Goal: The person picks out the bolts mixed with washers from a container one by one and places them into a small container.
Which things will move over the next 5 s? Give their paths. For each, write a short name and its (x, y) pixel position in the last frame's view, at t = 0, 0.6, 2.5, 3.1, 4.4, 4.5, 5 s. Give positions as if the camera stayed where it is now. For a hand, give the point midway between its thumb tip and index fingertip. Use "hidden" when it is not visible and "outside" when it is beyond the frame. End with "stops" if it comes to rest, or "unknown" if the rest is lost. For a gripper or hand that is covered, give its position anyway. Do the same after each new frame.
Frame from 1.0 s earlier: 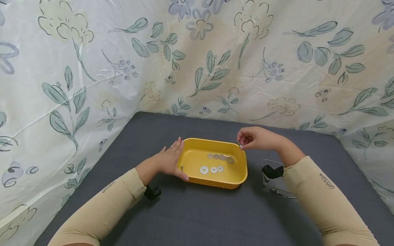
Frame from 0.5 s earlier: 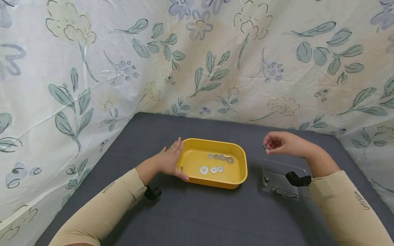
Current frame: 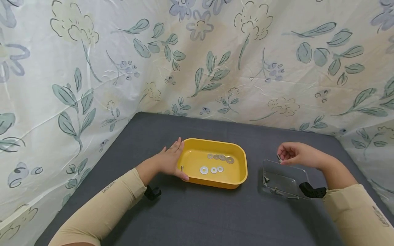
small silver bolt: (280, 159) (283, 163) (273, 176) stops
right hand: (282, 161) (285, 164) (255, 148) (224, 147) (187, 158) (187, 159) (185, 169)

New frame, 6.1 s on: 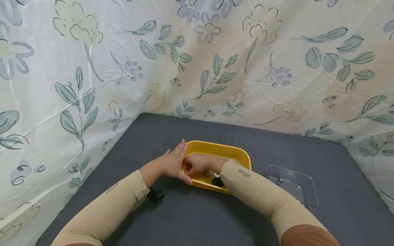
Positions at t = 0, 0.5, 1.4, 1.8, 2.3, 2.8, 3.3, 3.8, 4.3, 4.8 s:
small silver bolt: hidden hidden hidden hidden hidden hidden (197, 161) (210, 148) (240, 144) (274, 153)
right hand: (188, 175) (186, 175) (185, 173) (190, 169) (185, 171) (190, 169) (199, 163) (212, 152) (242, 148) (275, 156)

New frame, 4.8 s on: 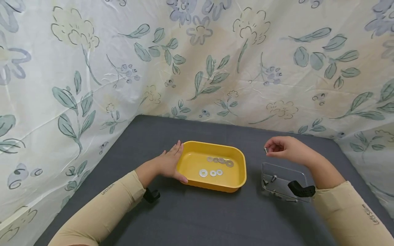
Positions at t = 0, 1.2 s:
small silver bolt: (266, 150) (290, 175)
right hand: (267, 154) (291, 178)

